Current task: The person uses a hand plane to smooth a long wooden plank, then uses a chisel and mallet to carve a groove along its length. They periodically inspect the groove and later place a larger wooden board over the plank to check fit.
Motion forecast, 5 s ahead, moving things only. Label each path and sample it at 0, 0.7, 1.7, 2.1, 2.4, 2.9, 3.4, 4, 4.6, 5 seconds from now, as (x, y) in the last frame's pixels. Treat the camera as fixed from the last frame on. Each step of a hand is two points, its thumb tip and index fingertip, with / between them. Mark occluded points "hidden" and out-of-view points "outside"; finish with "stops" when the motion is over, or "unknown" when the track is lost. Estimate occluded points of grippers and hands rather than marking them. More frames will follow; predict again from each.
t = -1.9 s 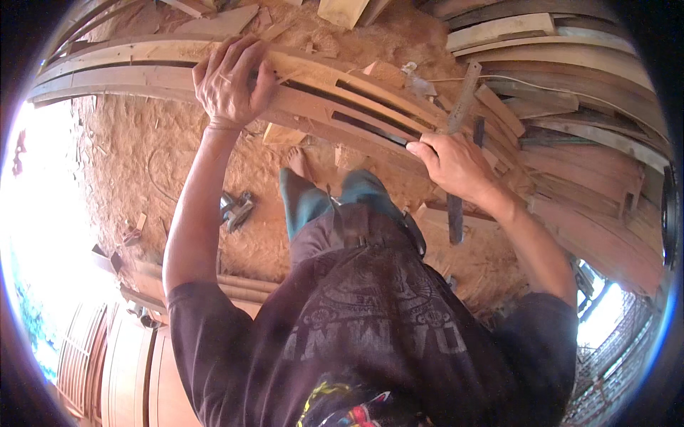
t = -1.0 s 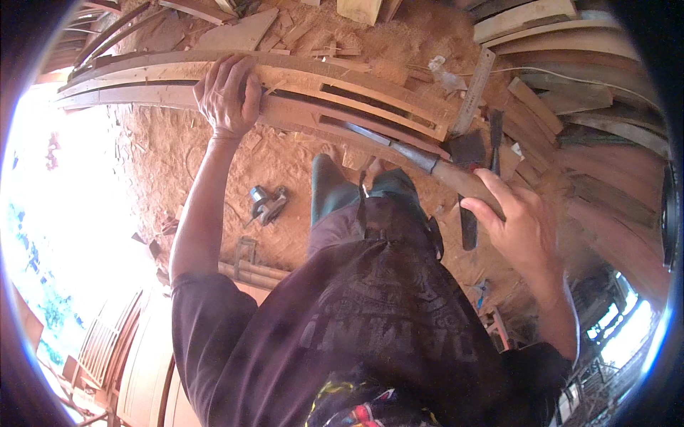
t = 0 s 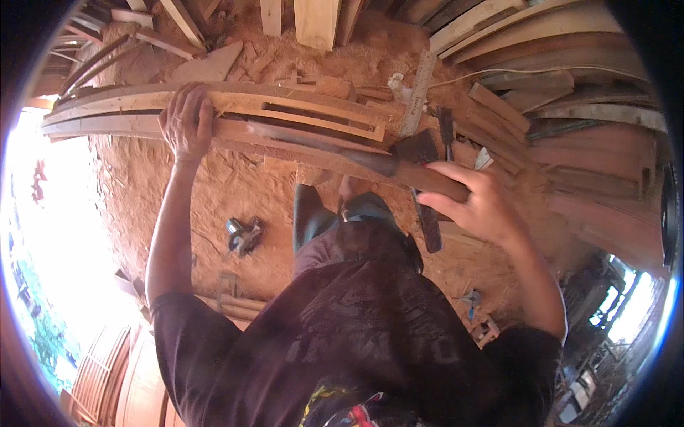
long chisel with mushroomed wooden handle: (379, 163) (474, 171) (448, 67) (223, 52) (261, 68) (274, 100) (390, 47) (237, 91) (249, 88) (262, 58)
square-headed mallet with dark handle: (422, 184) (422, 184) (422, 184) (422, 184) (410, 177) (483, 155) hidden (508, 11) (301, 1) hidden
left hand: (206, 100)/(202, 85) (209, 101)/(210, 85) (445, 121)/(436, 34) outside (264, 15)/(284, 20) (337, 58)/(327, 85) (446, 50)/(427, 77) (235, 49)/(234, 71) (244, 57)/(245, 70) (307, 18)/(298, 55)
right hand: (429, 195)/(437, 164) (550, 251)/(533, 182) (520, 77)/(519, 44) (416, 185)/(432, 168) (400, 193)/(411, 177) (455, 163)/(459, 155) (603, 102)/(599, 91) (447, 3)/outside (221, 11)/outside unknown

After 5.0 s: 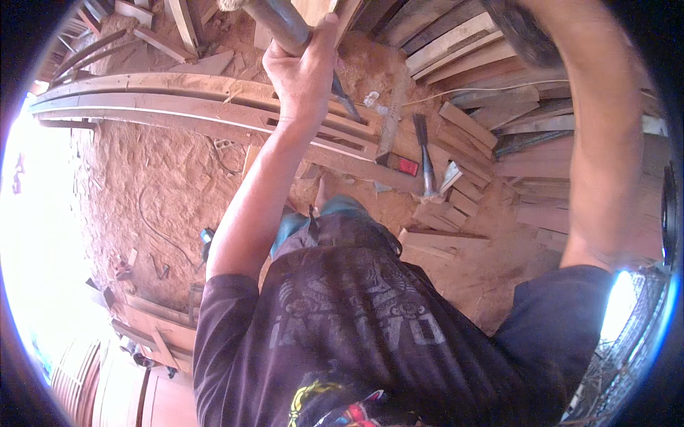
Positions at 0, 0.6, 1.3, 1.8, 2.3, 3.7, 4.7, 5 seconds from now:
long chisel with mushroomed wooden handle: (299, 45) (372, 51) (413, 67) (309, 47) (279, 59) (272, 44) (429, 64) (293, 21)
square-headed mallet with dark handle: (518, 27) (547, 83) (593, 105) (461, 155) (431, 173) (465, 26) (517, 112) (526, 135)
left hand: (341, 21)/(329, 48) (421, 43)/(401, 72) (445, 68)/(426, 67) (350, 20)/(341, 47) (286, 15)/(280, 44) (303, 6)/(294, 37) (461, 66)/(438, 64) (334, 14)/(320, 25)
right hand: outside (519, 73)/(531, 33) (547, 99)/(568, 56) (438, 169)/(447, 155) (411, 185)/(416, 178) (433, 27)/(440, 8) unknown

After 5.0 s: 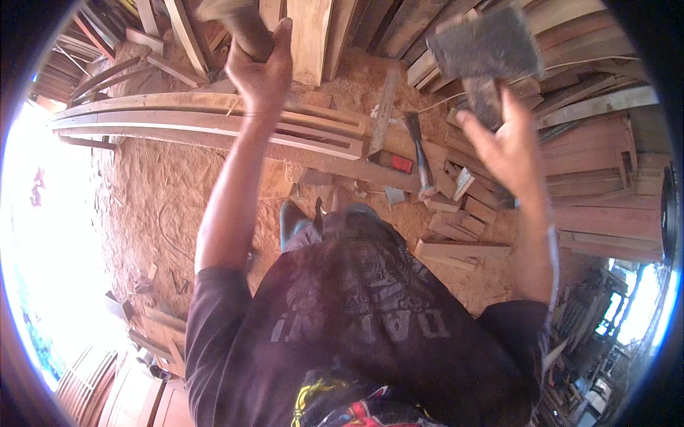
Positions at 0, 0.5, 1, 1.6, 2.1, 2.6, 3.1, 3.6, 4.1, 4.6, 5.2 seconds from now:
long chisel with mushroomed wooden handle: (256, 41) (410, 104) (400, 165) (416, 171) (407, 177) (394, 155) (350, 148) (346, 147) (366, 117) (372, 131) (372, 131)
square-headed mallet with dark handle: (484, 91) (402, 177) (367, 129) stops
left hand: (289, 28)/(280, 40) (399, 109)/(422, 88) (428, 190)/(436, 173) (448, 201)/(451, 182) (445, 213)/(444, 200) (410, 191)/(419, 154) (238, 94)/(225, 80) (235, 96)/(226, 94) (238, 96)/(225, 94) (233, 98)/(224, 102) (235, 95)/(226, 102)
right hand: (461, 112)/(469, 90) (382, 174)/(391, 155) (456, 186)/(452, 158) (475, 221)/(476, 187) (470, 237)/(457, 190) (436, 173)/(430, 144) (391, 163)/(397, 150) (369, 161)/(379, 154) (398, 135)/(402, 123) (381, 141)/(398, 134) (377, 145)/(390, 134)

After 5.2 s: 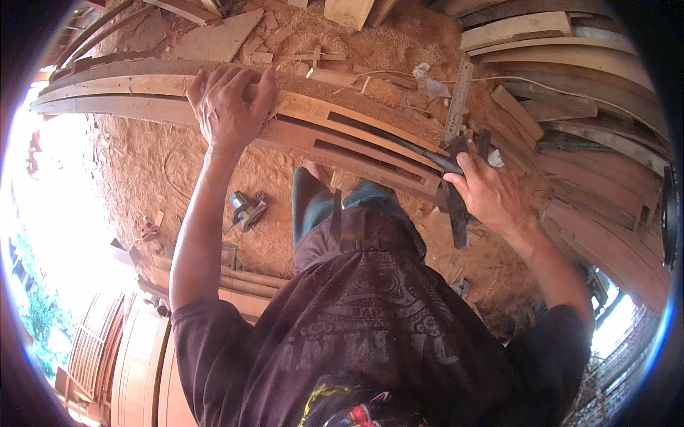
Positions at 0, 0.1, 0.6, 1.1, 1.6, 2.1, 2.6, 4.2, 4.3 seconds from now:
long chisel with mushroomed wooden handle: (451, 165) (447, 166) (467, 153) (450, 166) (424, 202) (434, 194) (415, 208) stops
wide pale wooden board with tenons: (293, 143) (293, 143) (293, 143) (293, 143) (293, 143) (293, 143) (293, 143) (271, 162) (269, 170)
left hand: (269, 73)/(254, 77) (266, 76)/(252, 81) (265, 77)/(248, 75) (303, 143)/(319, 93) (304, 132)/(292, 88) (294, 232)/(283, 229) (269, 236)/(274, 233) (270, 226)/(265, 221) (270, 223)/(260, 216)
right hand: (449, 177)/(464, 163) (445, 172)/(458, 161) (455, 163)/(457, 147) (432, 159)/(432, 161) (414, 185)/(436, 154) (432, 185)/(455, 167) (357, 198)/(364, 180) (275, 171)/(262, 167) (273, 187)/(261, 184)

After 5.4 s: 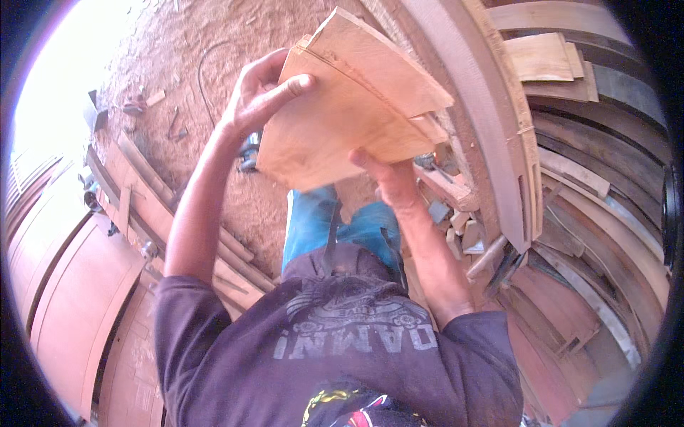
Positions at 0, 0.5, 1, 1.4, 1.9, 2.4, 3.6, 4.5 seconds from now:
wide pale wooden board with tenons: (347, 107) (348, 139) (331, 188) (330, 178) (401, 103) (246, 179) (478, 109) (600, 251)
left hand: (313, 81)/(312, 63) (297, 108)/(299, 131) (321, 144)/(300, 157) (331, 134)/(303, 148) (320, 40)/(333, 68) (111, 176)/(133, 156) unknown
right hand: (349, 154)/(363, 121) (350, 172)/(371, 143) (395, 188)/(412, 154) (418, 215)/(434, 192) (339, 231)/(347, 184) (408, 207)/(402, 183) (522, 253)/(550, 233) (546, 237)/(547, 225)

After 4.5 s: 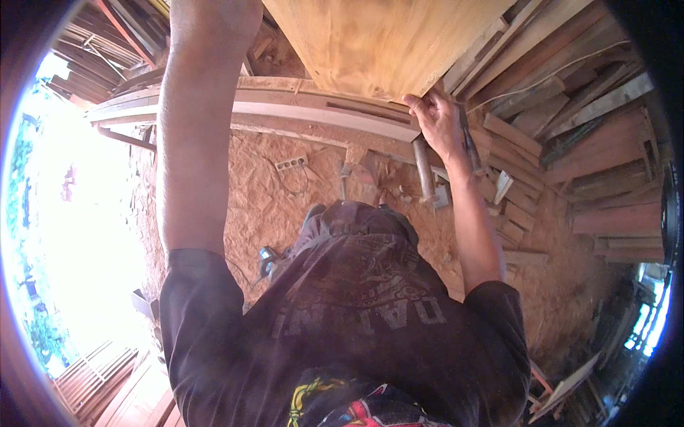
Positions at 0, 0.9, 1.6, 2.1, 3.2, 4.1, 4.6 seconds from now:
wide pale wooden board with tenons: (379, 37) (370, 39) (381, 36) (386, 45) (371, 52) (360, 51) (270, 25)
right hand: (405, 96)/(407, 91) (393, 101)/(404, 99) outside (405, 91)/(432, 83) (391, 113)/(401, 100) (385, 114)/(397, 99) (378, 118)/(392, 103)

